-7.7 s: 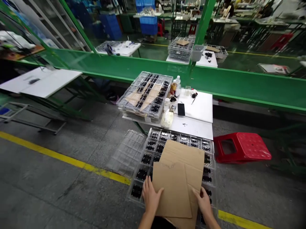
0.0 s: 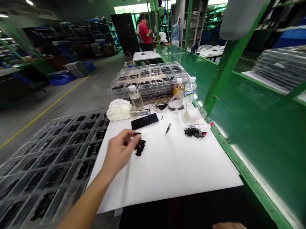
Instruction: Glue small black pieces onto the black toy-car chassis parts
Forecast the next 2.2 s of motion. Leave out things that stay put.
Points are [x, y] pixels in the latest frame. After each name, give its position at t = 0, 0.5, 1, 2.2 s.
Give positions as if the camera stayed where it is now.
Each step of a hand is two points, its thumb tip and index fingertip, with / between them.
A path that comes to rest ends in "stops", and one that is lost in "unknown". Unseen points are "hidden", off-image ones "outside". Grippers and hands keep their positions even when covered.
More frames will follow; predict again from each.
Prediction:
black toy-car chassis: [136, 135] [177, 166] [178, 159] [178, 159]
crumpled white tissue: [203, 126] [203, 126] [203, 126] outside
left hand: [143, 137]/[140, 138] [184, 156]/[181, 150] [177, 152]/[179, 149] outside

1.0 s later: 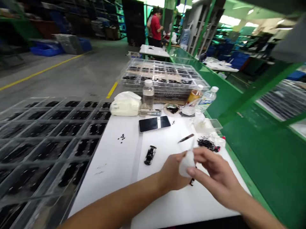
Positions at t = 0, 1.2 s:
crumpled white tissue: [215, 139] outside
left hand: [203, 171]/[200, 165] outside
right hand: [186, 168]/[180, 156] outside

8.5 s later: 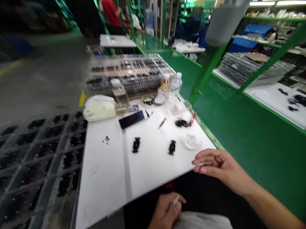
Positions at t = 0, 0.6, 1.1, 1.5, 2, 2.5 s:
small white glue bottle: [175, 203] outside outside [215, 206] [211, 185] [225, 169]
red utility knife: [193, 118] [193, 118] [193, 118] [193, 118] [200, 118] [263, 188]
left hand: [182, 200]/[183, 202] outside outside [218, 209]/[217, 195] [209, 188]/[214, 176] [224, 170]/[234, 166]
right hand: [200, 168]/[196, 158] [231, 227]/[232, 219] outside [243, 217]/[219, 184] [196, 113]/[198, 116] [272, 198]/[263, 194]

